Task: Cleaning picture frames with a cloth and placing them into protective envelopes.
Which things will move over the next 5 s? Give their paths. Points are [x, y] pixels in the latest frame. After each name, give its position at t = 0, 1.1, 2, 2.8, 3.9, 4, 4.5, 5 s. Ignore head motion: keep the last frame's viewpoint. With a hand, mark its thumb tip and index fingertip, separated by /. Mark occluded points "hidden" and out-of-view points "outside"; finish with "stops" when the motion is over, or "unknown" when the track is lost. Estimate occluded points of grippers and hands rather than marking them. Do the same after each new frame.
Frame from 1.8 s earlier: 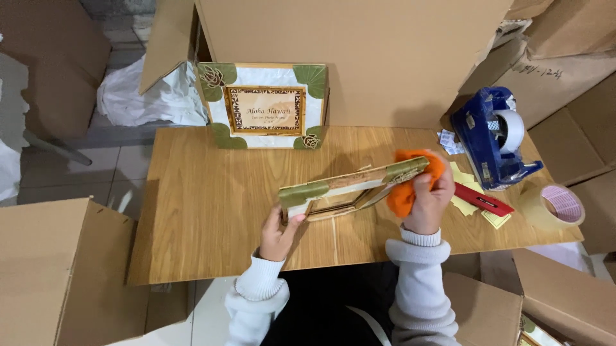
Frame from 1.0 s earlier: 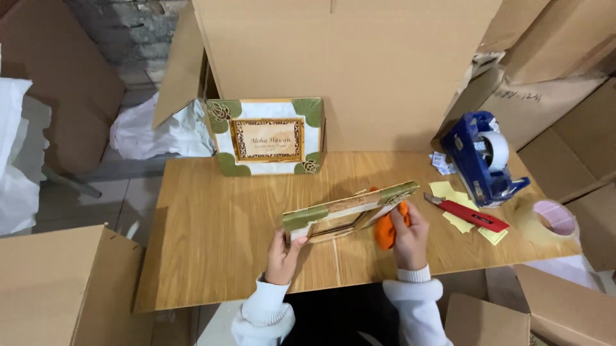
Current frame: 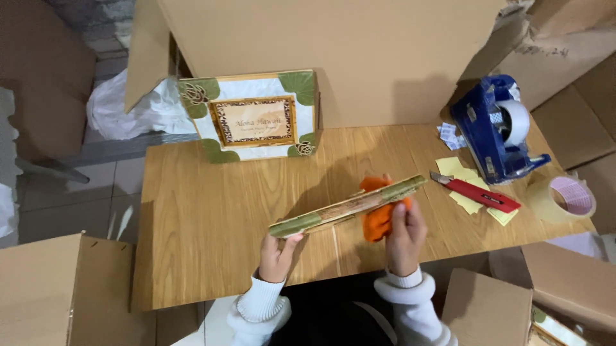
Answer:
green and white picture frame with yellow backing: [346, 209] [253, 193] [317, 216] [325, 212] [333, 222] [333, 223] [330, 226] [290, 217]
orange cleaning cloth: [380, 211] [353, 228] [394, 214] [394, 205] [384, 202] [378, 203] [375, 211] [382, 219]
left hand: [299, 235]/[292, 223] [244, 234]/[226, 218] [272, 241]/[256, 228] [280, 239]/[267, 230] [289, 246]/[276, 237] [289, 245]/[277, 237] [279, 248]/[270, 239] [237, 239]/[225, 229]
right hand: [408, 203]/[401, 194] [375, 218]/[370, 194] [401, 197]/[407, 183] [399, 200]/[399, 198] [426, 204]/[378, 188] [414, 206]/[373, 189] [367, 224]/[376, 197] [370, 221]/[377, 203]

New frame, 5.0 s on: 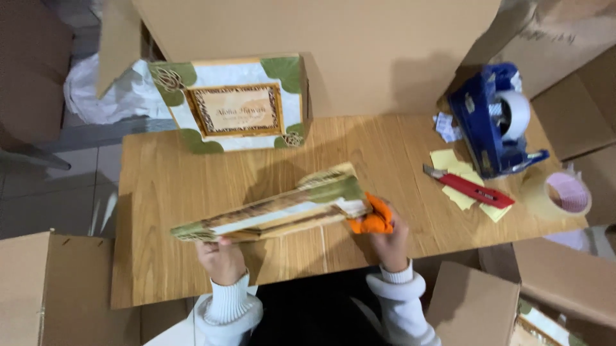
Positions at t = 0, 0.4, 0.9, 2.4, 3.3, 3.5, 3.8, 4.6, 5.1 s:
green and white picture frame with yellow backing: [277, 213] [270, 207] [284, 211] [322, 222] [319, 221] [317, 219] [317, 220] [315, 219] [321, 218]
orange cleaning cloth: [373, 216] [370, 211] [394, 203] [424, 215] [357, 202] [368, 201] [368, 203] [382, 192] [305, 191]
left hand: [222, 236]/[210, 224] [208, 234]/[189, 219] [237, 237]/[215, 224] [302, 260]/[308, 256] [268, 257]/[295, 238] [267, 260]/[295, 236] [271, 258]/[291, 241] [285, 282]/[282, 237] [278, 245]/[270, 213]
right hand: [360, 219]/[369, 200] [364, 209]/[369, 199] [400, 200]/[401, 187] [424, 209]/[430, 200] [351, 217]/[347, 201] [367, 208]/[367, 192] [366, 208]/[367, 196] [381, 194]/[382, 183] [302, 210]/[290, 190]

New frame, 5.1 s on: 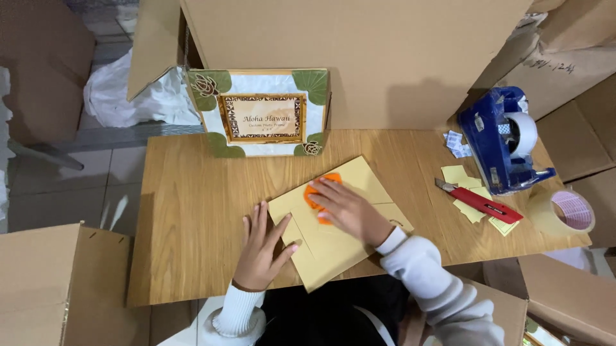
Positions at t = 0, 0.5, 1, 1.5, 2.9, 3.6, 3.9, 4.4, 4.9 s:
orange cleaning cloth: [323, 194] [359, 168] [279, 206] [273, 212] [367, 242] [329, 237] [361, 198] [331, 175] [408, 194]
left hand: [295, 246]/[289, 214] [292, 243]/[285, 211] [276, 231]/[268, 203] [275, 233]/[267, 204] [293, 241]/[276, 205] stops
right hand: [319, 213]/[310, 192] [357, 181]/[354, 164] [277, 228]/[270, 200] [271, 226]/[266, 206] [368, 256]/[363, 244] [331, 251]/[327, 236] [354, 208]/[356, 192] [328, 193]/[319, 175] [405, 204]/[398, 189]

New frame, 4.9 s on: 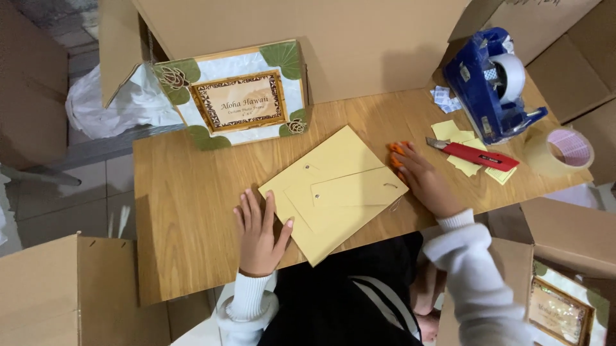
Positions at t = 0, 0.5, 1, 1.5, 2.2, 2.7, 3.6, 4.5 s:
orange cleaning cloth: [398, 157] [404, 163] [388, 220] [376, 193] [363, 162] [396, 216] [407, 211] [348, 172]
left hand: [292, 224]/[269, 192] [347, 220]/[355, 176] [347, 209]/[348, 173] [347, 203]/[350, 172] [348, 203]/[352, 177] [349, 203]/[353, 179] [347, 205]/[353, 182] [352, 212]/[342, 171]
right hand: [397, 167]/[389, 153] [407, 174]/[403, 158] [396, 229]/[393, 217] [347, 217]/[354, 221] [366, 180]/[371, 167] [401, 219]/[396, 215] [408, 193]/[411, 186] [345, 181]/[347, 166]

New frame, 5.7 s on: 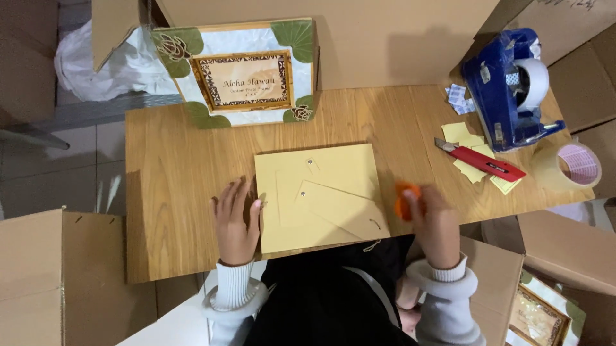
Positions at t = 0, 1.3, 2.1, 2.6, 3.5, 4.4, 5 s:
orange cleaning cloth: [407, 200] [297, 185] [370, 165] [271, 194] [274, 198] [271, 207] [272, 209]
left hand: [261, 203]/[249, 181] [278, 212]/[263, 182] [266, 205]/[258, 193] [252, 206]/[257, 199] [250, 211]/[259, 203] [249, 208]/[258, 192] [247, 207]/[258, 193]
right hand: [400, 197]/[410, 201] [308, 203]/[293, 191] [369, 179]/[370, 162] [281, 207]/[272, 187] [281, 205]/[277, 196] [263, 222]/[267, 205] [260, 232]/[263, 222]

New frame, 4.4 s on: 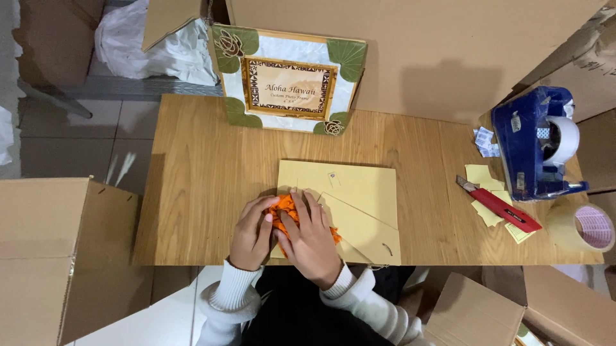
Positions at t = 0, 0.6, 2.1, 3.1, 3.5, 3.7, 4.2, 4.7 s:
orange cleaning cloth: [287, 215] [289, 218] [403, 253] [386, 223] [380, 217] [375, 214] [332, 180] [287, 191]
left hand: [266, 213]/[278, 198] [264, 212]/[277, 200] [276, 213]/[281, 204] [294, 226]/[292, 200] [295, 222]/[292, 202] [295, 222]/[298, 202] [294, 223]/[278, 189] [296, 223]/[267, 181]
right hand: [277, 230]/[283, 213] [274, 239]/[278, 230] [417, 244]/[408, 242] [394, 234]/[381, 225] [385, 224]/[378, 217] [381, 216]/[373, 209] [328, 200]/[339, 172] [305, 218]/[283, 203]

